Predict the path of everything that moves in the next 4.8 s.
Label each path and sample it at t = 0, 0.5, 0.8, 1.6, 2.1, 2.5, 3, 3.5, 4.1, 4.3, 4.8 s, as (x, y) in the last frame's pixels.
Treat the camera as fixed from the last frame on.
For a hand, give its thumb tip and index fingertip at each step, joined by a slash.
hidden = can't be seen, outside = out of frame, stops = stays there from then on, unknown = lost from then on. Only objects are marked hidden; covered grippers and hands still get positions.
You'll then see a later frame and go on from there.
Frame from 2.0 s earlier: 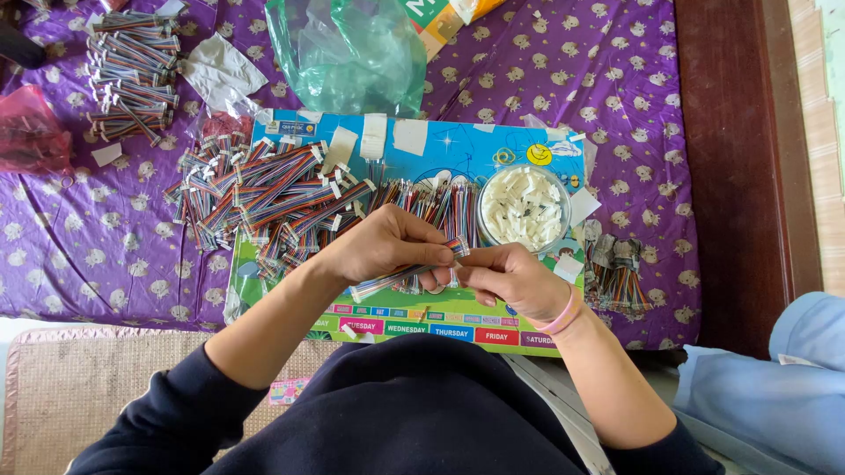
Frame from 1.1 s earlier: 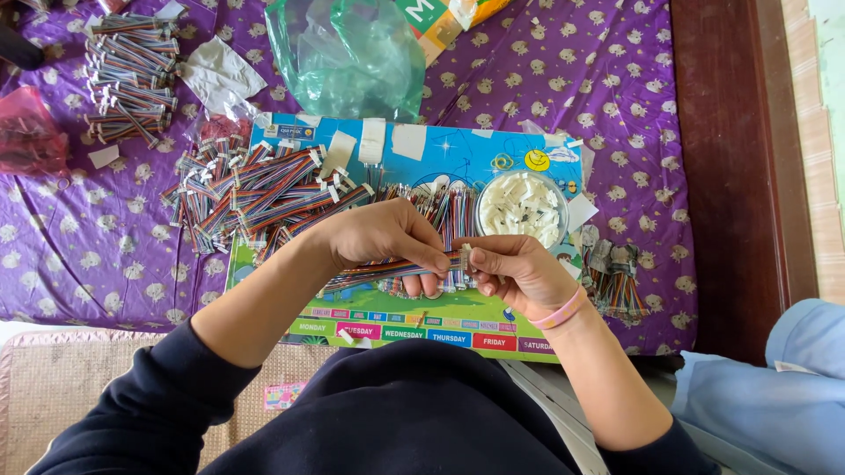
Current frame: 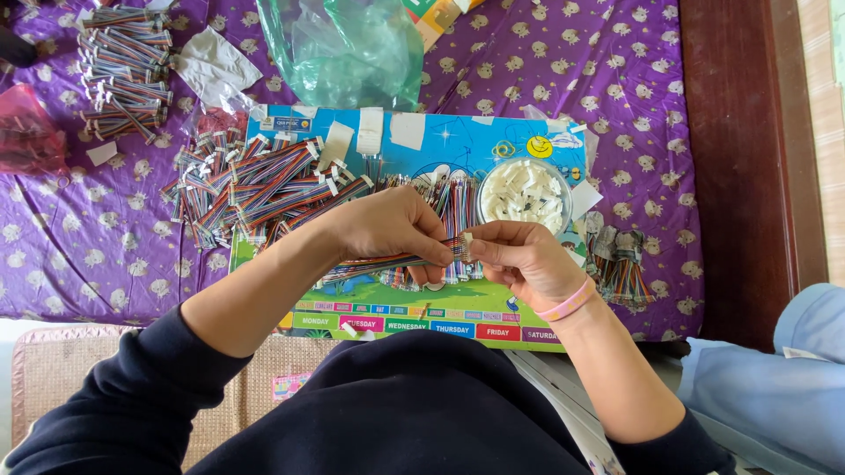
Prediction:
multicolored ribbon cable: (391, 261) (393, 268) (395, 267) (400, 253) (295, 208) stops
multicolored ribbon cable: hidden hidden hidden hidden hidden (453, 246) (466, 187) (443, 194) (436, 270) stops
left hand: (452, 261)/(451, 265) (453, 262)/(456, 272) (441, 259)/(448, 276) (446, 250)/(428, 265) (445, 255)/(434, 256) (461, 242)/(453, 258) (464, 246)/(473, 253) (465, 208)/(476, 221) (478, 235)/(478, 245) (472, 239)/(470, 247) (468, 243)/(468, 250)
right hand: (472, 248)/(466, 240) (461, 256)/(461, 250) (455, 260)/(454, 254) (454, 245)/(457, 237) (498, 214)/(491, 220) (455, 271)/(460, 293) (470, 258)/(460, 265) (461, 269)/(467, 292) (476, 199)/(468, 218) (476, 202)/(473, 239) (477, 209)/(464, 224)

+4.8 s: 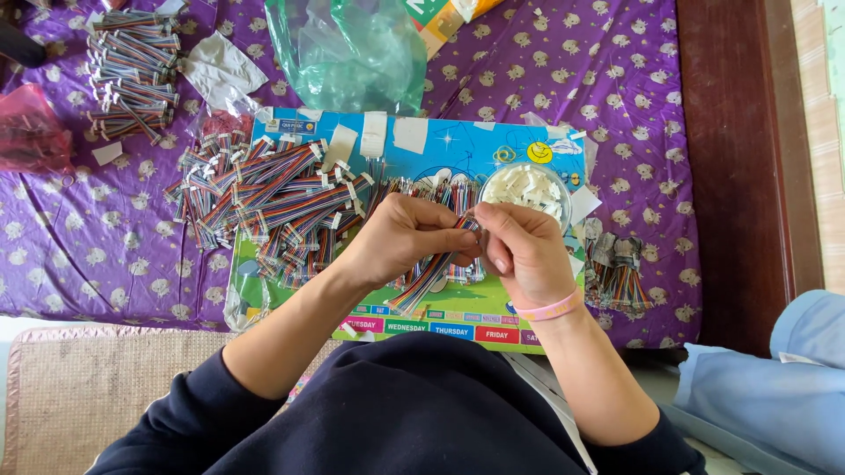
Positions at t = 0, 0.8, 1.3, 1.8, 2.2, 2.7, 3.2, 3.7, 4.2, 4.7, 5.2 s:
multicolored ribbon cable: (436, 264) (420, 256) (409, 284) (395, 278) (392, 269) (392, 264) (393, 261) (391, 260) (389, 261) (392, 268) (396, 258)
left hand: (472, 239)/(472, 245) (456, 226)/(461, 231) (453, 270)/(458, 274) (444, 266)/(448, 272) (445, 271)/(450, 270) (445, 269)/(452, 266) (445, 270)/(450, 268) (447, 268)/(448, 268) (442, 265)/(445, 267) (445, 269)/(443, 275) (433, 259)/(438, 276)
right hand: (482, 206)/(468, 220) (490, 215)/(470, 195) (462, 258)/(452, 242) (466, 256)/(458, 249) (475, 257)/(464, 245) (476, 255)/(463, 244) (475, 257)/(464, 246) (475, 255)/(464, 246) (466, 260)/(458, 252) (460, 260)/(457, 257) (451, 257)/(450, 252)

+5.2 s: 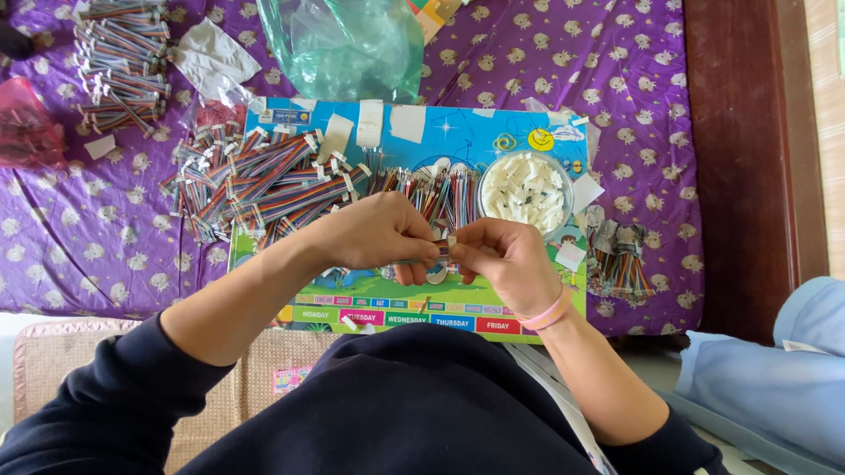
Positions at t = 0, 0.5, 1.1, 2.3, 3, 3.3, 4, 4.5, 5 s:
multicolored ribbon cable: (393, 253) (399, 241) (399, 245) (266, 154) stops
multicolored ribbon cable: hidden hidden hidden (463, 217) (461, 184) (442, 168) (433, 215) (434, 258) (436, 258)
left hand: (432, 253)/(437, 271) (443, 242)/(438, 263) (427, 230)/(429, 250) (460, 227)/(468, 238) (461, 225)/(475, 240) (465, 221)/(469, 235) (448, 157)/(458, 171) (466, 222)/(466, 227) (472, 224)/(472, 229)
right hand: (451, 250)/(450, 245) (461, 238)/(461, 232) (450, 242)/(452, 237) (474, 250)/(467, 258) (471, 238)/(471, 243) (453, 245)/(460, 266) (464, 239)/(457, 260) (473, 183)/(470, 216) (471, 185)/(467, 203)

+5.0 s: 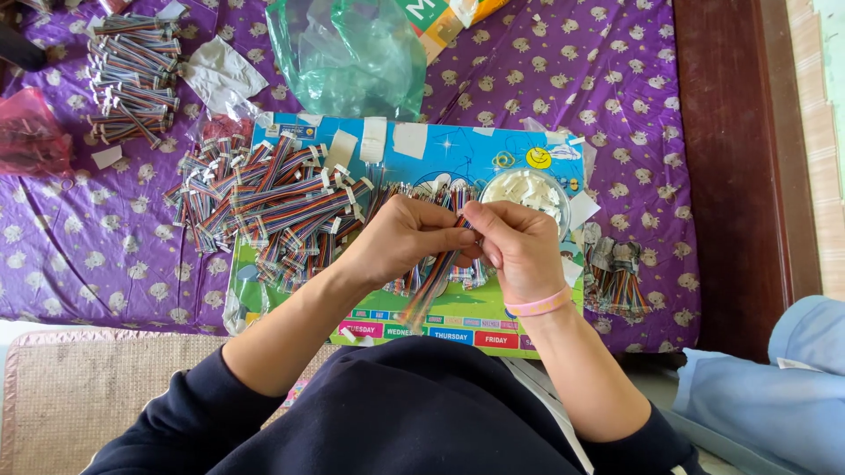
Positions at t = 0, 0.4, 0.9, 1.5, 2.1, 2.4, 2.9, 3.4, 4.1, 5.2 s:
multicolored ribbon cable: (437, 272) (423, 263) (416, 274) (410, 276) (396, 271) (394, 269) (391, 268) (393, 269) (393, 270) (403, 254)
left hand: (473, 239)/(472, 244) (466, 230)/(465, 240) (463, 250)/(466, 254) (460, 271)/(464, 272) (451, 275)/(457, 272) (452, 274)/(456, 273) (446, 267)/(448, 269) (449, 267)/(453, 267) (449, 267)/(453, 269) (456, 253)/(451, 277)
right hand: (471, 202)/(468, 219) (475, 202)/(473, 236) (484, 245)/(477, 200) (468, 268)/(461, 255) (478, 264)/(468, 253) (477, 261)/(467, 251) (468, 262)/(462, 254) (466, 259)/(462, 255) (465, 259)/(461, 253) (464, 253)/(465, 248)

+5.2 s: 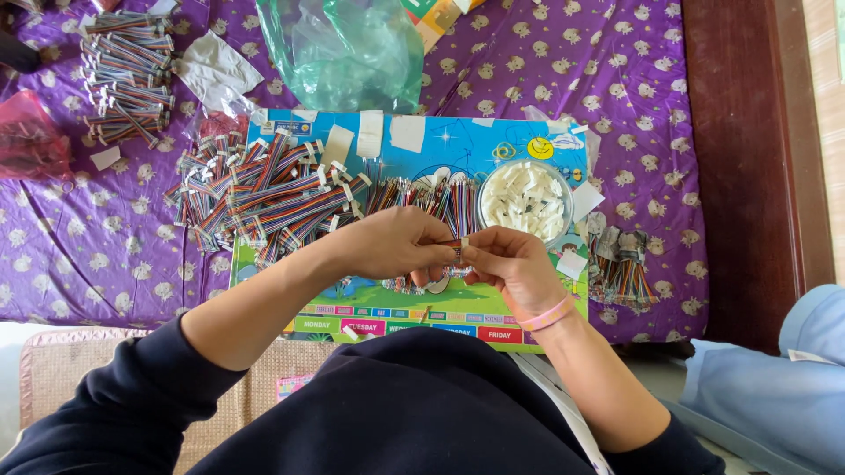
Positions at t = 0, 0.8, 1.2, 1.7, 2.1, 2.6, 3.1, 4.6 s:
multicolored ribbon cable: (400, 255) (259, 190) stops
multicolored ribbon cable: hidden hidden hidden hidden (411, 238) (425, 186) (430, 162) (419, 262)
handful of white connector housings: hidden hidden (522, 197) (540, 189) (526, 205) (473, 255) hidden (489, 232)
left hand: (454, 253)/(449, 277) (368, 231)/(359, 233) (404, 232)/(399, 223) (445, 252)/(428, 249) (416, 224)/(414, 233) (431, 194)/(430, 203) (456, 204)/(462, 221) (457, 221)/(451, 229)
right hand: (462, 251)/(464, 246) (483, 207)/(506, 185) (491, 209)/(502, 199) (530, 166)/(522, 183) (524, 179)/(517, 182) (444, 233)/(441, 240) (445, 230)/(445, 232) (455, 194)/(452, 196)

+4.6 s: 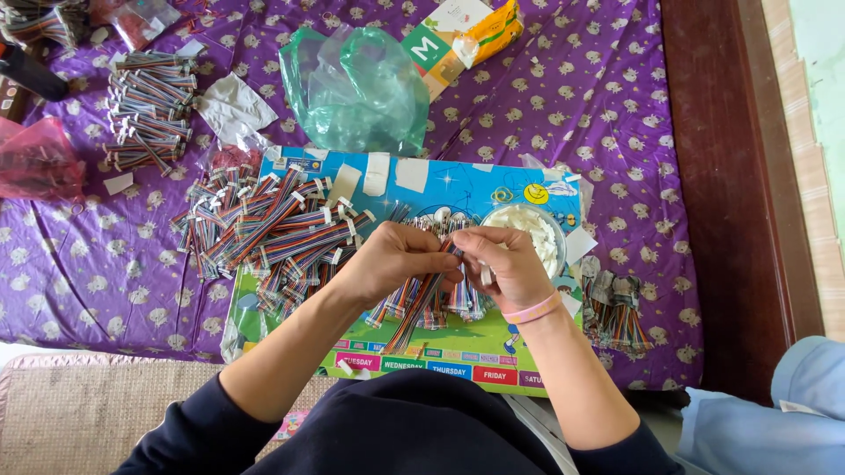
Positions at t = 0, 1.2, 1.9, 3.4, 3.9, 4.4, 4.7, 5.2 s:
multicolored ribbon cable: (420, 300) (428, 263) (418, 260) (392, 270) (392, 267) (395, 264) (393, 255) (401, 238)
small white connector housing: hidden hidden hidden (461, 257) (460, 253) (459, 245) (456, 238) (460, 223)
handful of white connector housings: (487, 273) hidden (479, 253) (498, 270) (498, 272) (501, 267) (496, 258) hidden
left hand: (457, 261)/(452, 270) (451, 238)/(454, 246) (449, 238)/(449, 243) (442, 269)/(450, 271) (444, 266)/(448, 268) (446, 260)/(446, 263) (445, 245)/(444, 251) (451, 232)/(449, 231)
right hand: (456, 236)/(453, 238) (454, 217)/(454, 223) (483, 228)/(458, 222) (469, 261)/(461, 247) (469, 255)/(459, 244) (468, 247)/(461, 239) (468, 236)/(461, 230) (466, 217)/(466, 214)

